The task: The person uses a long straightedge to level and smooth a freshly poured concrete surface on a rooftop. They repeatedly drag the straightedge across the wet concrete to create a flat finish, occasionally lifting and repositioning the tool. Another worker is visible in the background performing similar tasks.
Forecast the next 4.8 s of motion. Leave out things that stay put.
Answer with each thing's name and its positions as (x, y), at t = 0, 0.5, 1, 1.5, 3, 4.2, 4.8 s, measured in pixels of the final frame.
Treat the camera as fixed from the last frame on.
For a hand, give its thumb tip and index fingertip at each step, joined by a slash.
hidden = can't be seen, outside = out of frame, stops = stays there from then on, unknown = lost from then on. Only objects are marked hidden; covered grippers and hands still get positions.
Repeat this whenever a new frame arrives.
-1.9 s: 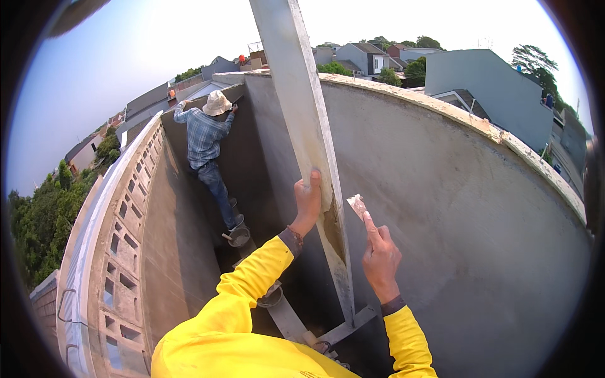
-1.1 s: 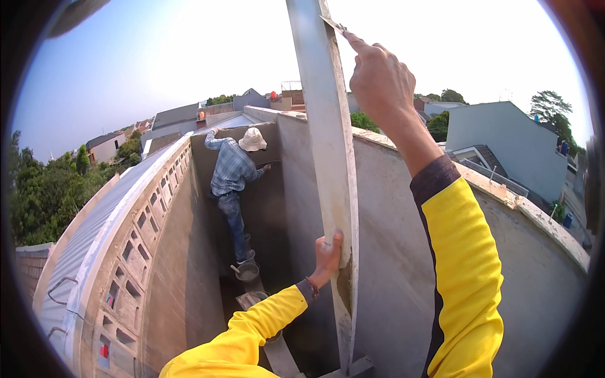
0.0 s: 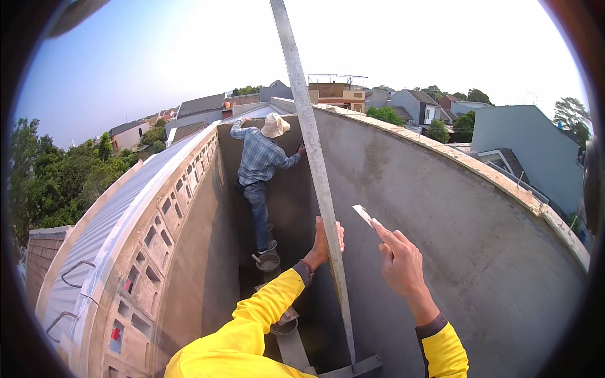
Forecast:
long aluminum straightedge: (320, 184) (301, 200) (277, 170) (275, 170) (306, 233) (391, 247) (410, 247)
metal putty knife: (364, 215) (303, 156) (301, 192) (256, 55) (324, 239) (394, 356) (393, 313)
left hand: (311, 216)/(334, 234) (295, 224)/(321, 245) (281, 226)/(305, 243) (284, 228)/(307, 251) (301, 219)/(317, 237) (404, 211)/(392, 206) (428, 220)/(416, 213)
right hand: (385, 246)/(377, 223) (327, 193)/(315, 164) (326, 220)/(309, 194) (276, 89)/(267, 63) (352, 260)/(336, 246) (378, 367)/(393, 354) (382, 331)/(394, 315)

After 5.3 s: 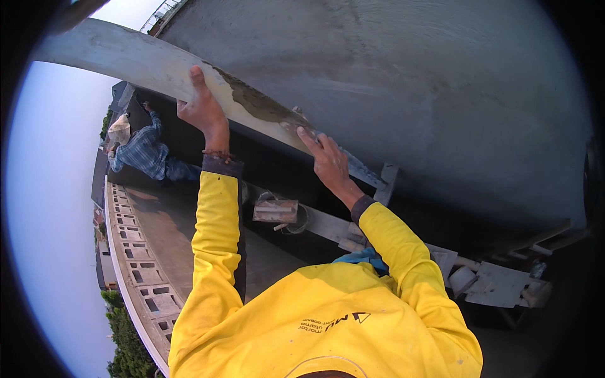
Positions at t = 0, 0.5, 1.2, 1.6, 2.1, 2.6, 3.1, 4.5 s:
long aluminum straightedge: (219, 93) (215, 98) (215, 114) (216, 116) (218, 128) (220, 147) (218, 150) (209, 150)
metal putty knife: (298, 126) (285, 123) (348, 112) (333, 144) (329, 202) (360, 168) (321, 184) (318, 159)
left hand: (195, 65)/(193, 71) (187, 75)/(185, 81) (178, 89)/(178, 100) (179, 91)/(176, 103) (174, 105)/(171, 121) (181, 136)/(172, 150) (185, 135)/(176, 152) (181, 136)/(177, 149)
right hand: (320, 150)/(301, 129) (305, 150)/(286, 127) (352, 139)/(354, 115) (342, 176)/(339, 149) (346, 220)/(338, 202) (363, 182)/(360, 183) (330, 192)/(326, 197) (333, 186)/(325, 162)

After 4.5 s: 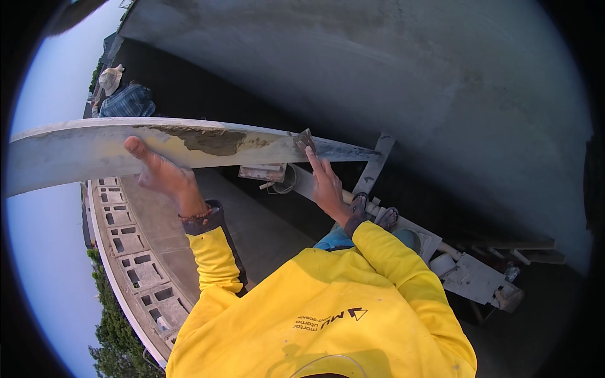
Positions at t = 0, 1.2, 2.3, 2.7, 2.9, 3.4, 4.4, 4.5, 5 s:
long aluminum straightedge: (170, 144) (158, 144) (161, 145) (157, 146) (161, 153) (172, 148) (185, 151) stops
metal putty knife: (305, 144) (280, 159) (228, 145) (215, 141) (178, 122) (291, 202) (327, 223) (327, 224) (351, 203)
right hand: (319, 175)/(312, 150) (305, 178)/(284, 164) (261, 161)/(234, 151) (240, 160)/(221, 153) (209, 140)/(185, 135) (312, 211)/(299, 205) (345, 236)/(335, 223) (347, 237)/(337, 225) (362, 219)/(352, 202)

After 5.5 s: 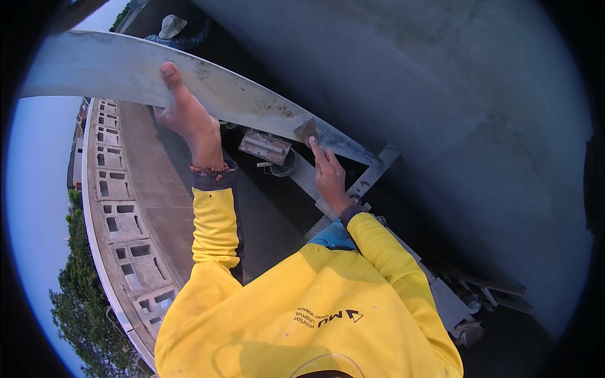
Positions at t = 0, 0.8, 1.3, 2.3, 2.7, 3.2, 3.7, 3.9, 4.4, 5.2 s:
long aluminum straightedge: (203, 90) (203, 90) (196, 95) (191, 107) (184, 108) (151, 105) (166, 112) (144, 120) (106, 124) (114, 121)
metal putty knife: (308, 134) (282, 126) (277, 134) (295, 151) (263, 140) (203, 106) (206, 110) (290, 157) (104, 118) (33, 124)
left hand: (169, 64)/(161, 73) (167, 68)/(161, 77) (162, 76)/(159, 83) (160, 92)/(157, 90) (156, 100)/(155, 98) (156, 107)/(162, 104) (151, 116)/(163, 110) (145, 122)/(150, 122) (155, 126)/(153, 116) (157, 127)/(160, 126)
right hand: (319, 161)/(313, 138) (270, 161)/(285, 130) (271, 165)/(283, 134) (300, 183)/(294, 155) (269, 174)/(261, 143) (238, 140)/(204, 111) (249, 138)/(217, 112) (304, 178)/(288, 157) (140, 128)/(104, 118) (55, 118)/(35, 121)

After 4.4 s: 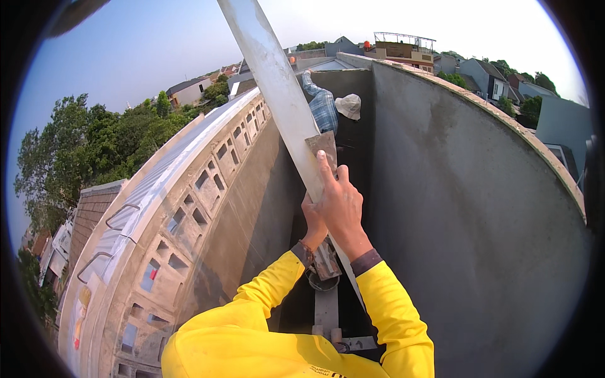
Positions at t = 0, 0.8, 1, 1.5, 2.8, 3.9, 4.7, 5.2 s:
long aluminum straightedge: (301, 142) (302, 146) (292, 146) (301, 172) (303, 181) (272, 191) (281, 193) (288, 180)
metal putty knife: (323, 151) (281, 66) (276, 100) (243, 97) (343, 219) (323, 248) (294, 191) (270, 101)
left hand: (327, 190)/(326, 179) (325, 190)/(320, 188) (315, 188)/(311, 184) (313, 189)/(308, 188) (331, 254)/(331, 248) (280, 207)/(280, 204) (300, 231)/(295, 226) (312, 241)/(306, 237)
right hand: (331, 187)/(326, 153) (298, 95)/(284, 68) (295, 128)/(278, 102) (260, 124)/(245, 99) (326, 241)/(344, 241) (307, 269)/(316, 263) (308, 220)/(298, 190) (288, 132)/(274, 99)

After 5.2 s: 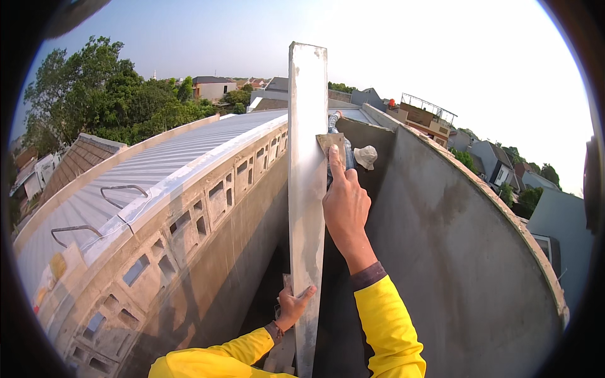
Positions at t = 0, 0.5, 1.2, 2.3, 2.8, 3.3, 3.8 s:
long aluminum straightedge: (306, 222) (322, 230) hidden (327, 250) (344, 239) (341, 228) (356, 245)
metal putty knife: (332, 147) (357, 80) (344, 82) (393, 204) (342, 319) (358, 313) (378, 192)
left hand: (312, 287)/(306, 280) (320, 303)/(315, 296) unknown
right hand: (338, 184)/(337, 148) (369, 110)/(361, 85) (357, 114)/(347, 98) (390, 215)/(375, 209) (329, 325)/(331, 332) (346, 318)/(347, 321) (380, 215)/(381, 189)

